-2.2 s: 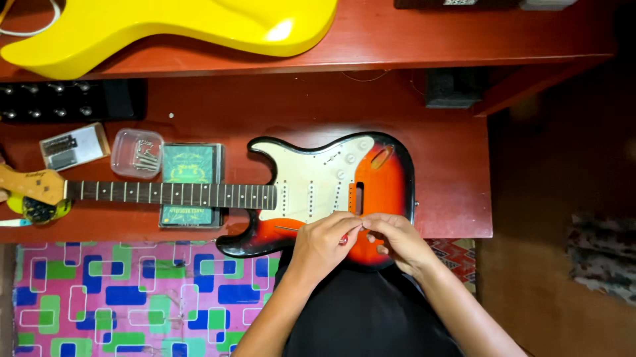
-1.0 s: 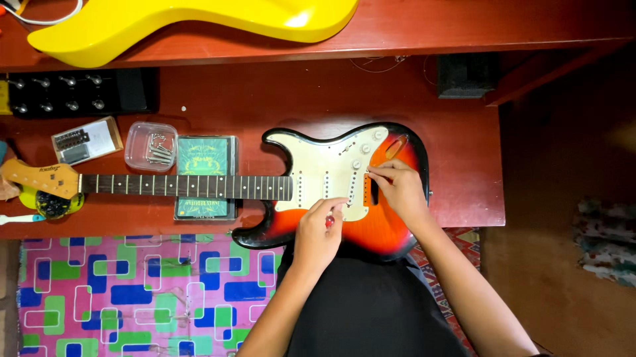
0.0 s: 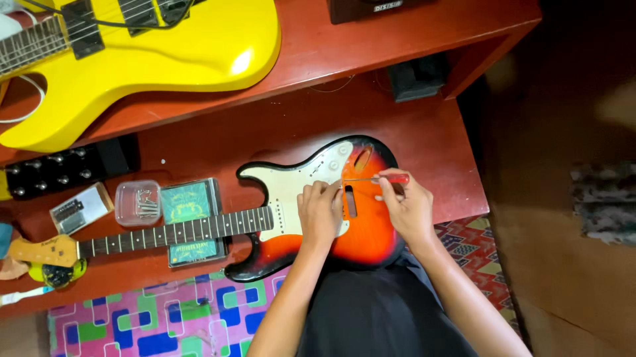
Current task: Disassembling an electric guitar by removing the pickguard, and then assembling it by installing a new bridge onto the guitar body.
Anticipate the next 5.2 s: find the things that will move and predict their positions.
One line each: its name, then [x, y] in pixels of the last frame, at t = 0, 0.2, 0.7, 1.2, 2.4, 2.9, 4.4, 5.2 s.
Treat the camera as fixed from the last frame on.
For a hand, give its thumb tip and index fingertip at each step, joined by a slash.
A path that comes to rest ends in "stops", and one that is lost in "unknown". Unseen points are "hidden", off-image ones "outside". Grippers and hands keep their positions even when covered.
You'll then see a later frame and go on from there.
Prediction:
red-handled screwdriver: [380, 179] [374, 183] [371, 183] [357, 186] [350, 182] [364, 180] [360, 181] hidden
left hand: [343, 193]/[342, 186] [341, 191]/[341, 188] [340, 190]/[340, 189] [340, 190]/[338, 172] [351, 181]/[351, 170] [360, 181]/[362, 167] [352, 181]/[359, 168] [122, 243]/[128, 228]
right hand: [380, 183]/[378, 174] [377, 184]/[374, 177] [373, 184]/[370, 177] [356, 191]/[361, 186] [352, 187]/[348, 181] [359, 184]/[358, 178] [359, 182]/[363, 184] [148, 237]/[152, 229]

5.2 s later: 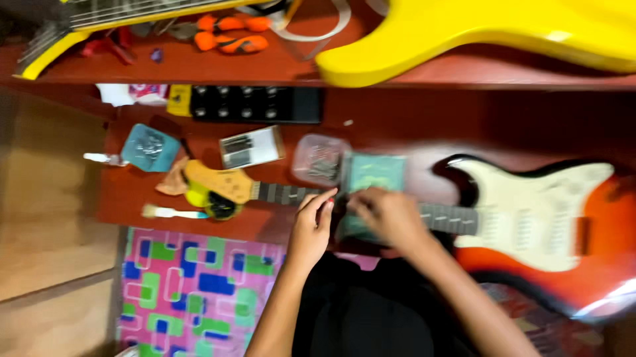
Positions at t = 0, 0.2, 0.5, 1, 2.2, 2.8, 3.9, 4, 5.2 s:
red-handled screwdriver: hidden hidden hidden hidden [509, 222] [472, 239] [524, 222] [563, 225] [600, 198]
small pickguard screw: hidden hidden hidden hidden [569, 213] [533, 184] hidden hidden [531, 179]
left hand: [330, 202]/[336, 188] [274, 211]/[283, 197] [268, 220]/[278, 209] [269, 214]/[280, 204] [540, 219]/[543, 216] [492, 229]/[496, 226] [535, 192]/[547, 185] [579, 194]/[591, 187] [526, 185]/[531, 182]
right hand: [358, 204]/[358, 197] [328, 160]/[329, 160] [336, 156]/[337, 162] [323, 154]/[323, 148] [567, 213]/[601, 211] [538, 190]/[547, 183] [559, 212]/[552, 197] [564, 237]/[551, 214] [608, 194]/[600, 198]

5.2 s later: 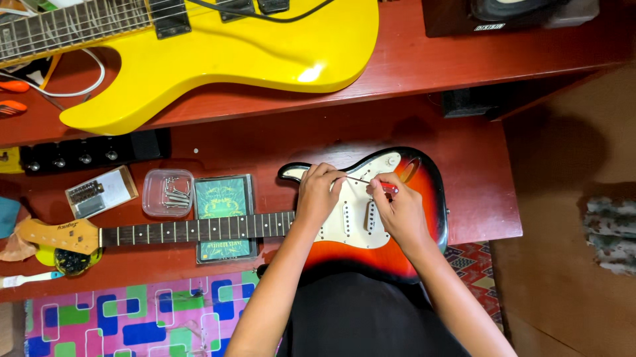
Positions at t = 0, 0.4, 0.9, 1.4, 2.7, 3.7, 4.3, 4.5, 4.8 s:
red-handled screwdriver: [374, 184] [370, 182] [371, 181] [371, 184] [370, 182] [361, 178] [360, 170] [367, 164] [357, 160]
left hand: [343, 181]/[345, 178] [342, 181]/[346, 177] [342, 180]/[345, 177] [342, 179]/[344, 177] [342, 179]/[344, 177] [363, 182]/[365, 170] [363, 177]/[367, 157] [367, 169]/[372, 154] [361, 161]/[367, 146]
right hand: [376, 181]/[375, 184] [368, 180]/[369, 183] [370, 179]/[371, 182] [370, 185]/[371, 186] [368, 181]/[370, 184] [359, 179]/[364, 180] [358, 179]/[360, 173] [361, 168]/[367, 164] [357, 169]/[362, 163]

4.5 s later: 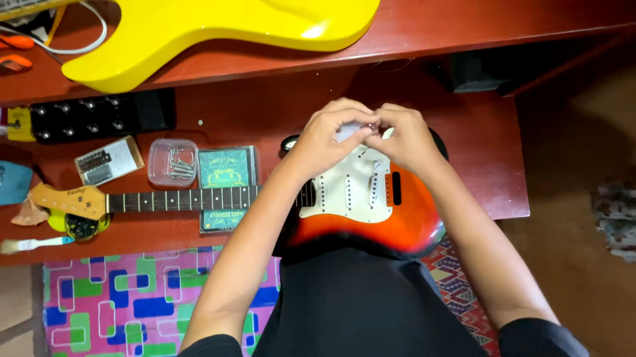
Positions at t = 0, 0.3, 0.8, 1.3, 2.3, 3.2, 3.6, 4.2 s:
left hand: [371, 133]/[376, 118] [366, 125]/[372, 110] [371, 130]/[374, 114] [367, 143]/[368, 129] [141, 225]/[152, 218] [116, 215]/[127, 213] [104, 215]/[116, 212] [117, 205]/[130, 201]
right hand: [365, 135]/[371, 131] [361, 136]/[367, 130] [360, 134]/[369, 132] [360, 144]/[367, 143] [175, 165]/[174, 164] [183, 161]/[186, 158] [178, 164]/[177, 159] [167, 161]/[171, 158]

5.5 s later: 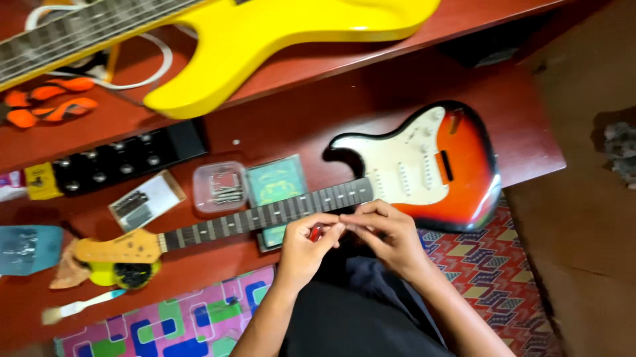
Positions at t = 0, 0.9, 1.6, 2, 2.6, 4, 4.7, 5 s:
red-handled screwdriver: [316, 234] [367, 244] [334, 225] [329, 220] [369, 198] [400, 173] stops
small pickguard screw: [341, 219] [391, 206] [367, 174] [365, 175] hidden [367, 172] stops
left hand: [342, 227]/[343, 219] [385, 211]/[388, 213] [348, 217]/[353, 212] [339, 214]/[347, 210] [366, 178]/[385, 174] [363, 175]/[368, 170] stops
right hand: [349, 227]/[342, 218] [398, 207]/[393, 205] [375, 176]/[372, 176] [370, 178]/[366, 176] [373, 213]/[373, 201] [404, 173]/[399, 171] [402, 171]/[397, 171] [392, 172]/[392, 174]

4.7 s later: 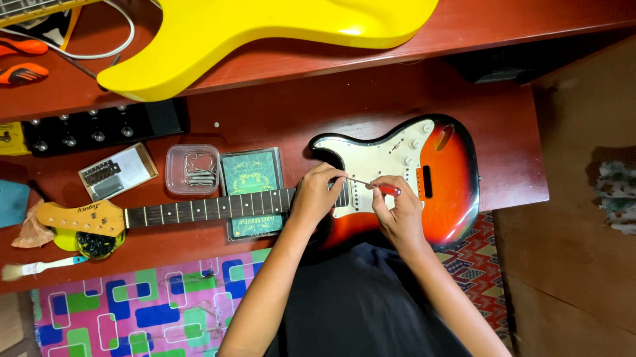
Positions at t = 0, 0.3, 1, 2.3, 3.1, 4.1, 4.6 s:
red-handled screwdriver: [376, 186] [371, 187] [359, 178] [369, 168] [356, 180] [348, 163] hidden
left hand: [343, 179]/[347, 177] [343, 179]/[347, 177] [369, 182]/[376, 169] [370, 175]/[373, 160] [358, 184]/[366, 173] [362, 171]/[368, 141] [254, 271]/[251, 253]
right hand: [377, 186]/[372, 184] [367, 185]/[367, 186] [363, 184]/[361, 180] [355, 174]/[363, 170] [354, 180]/[365, 179] [340, 167]/[349, 170] [332, 265]/[328, 255]

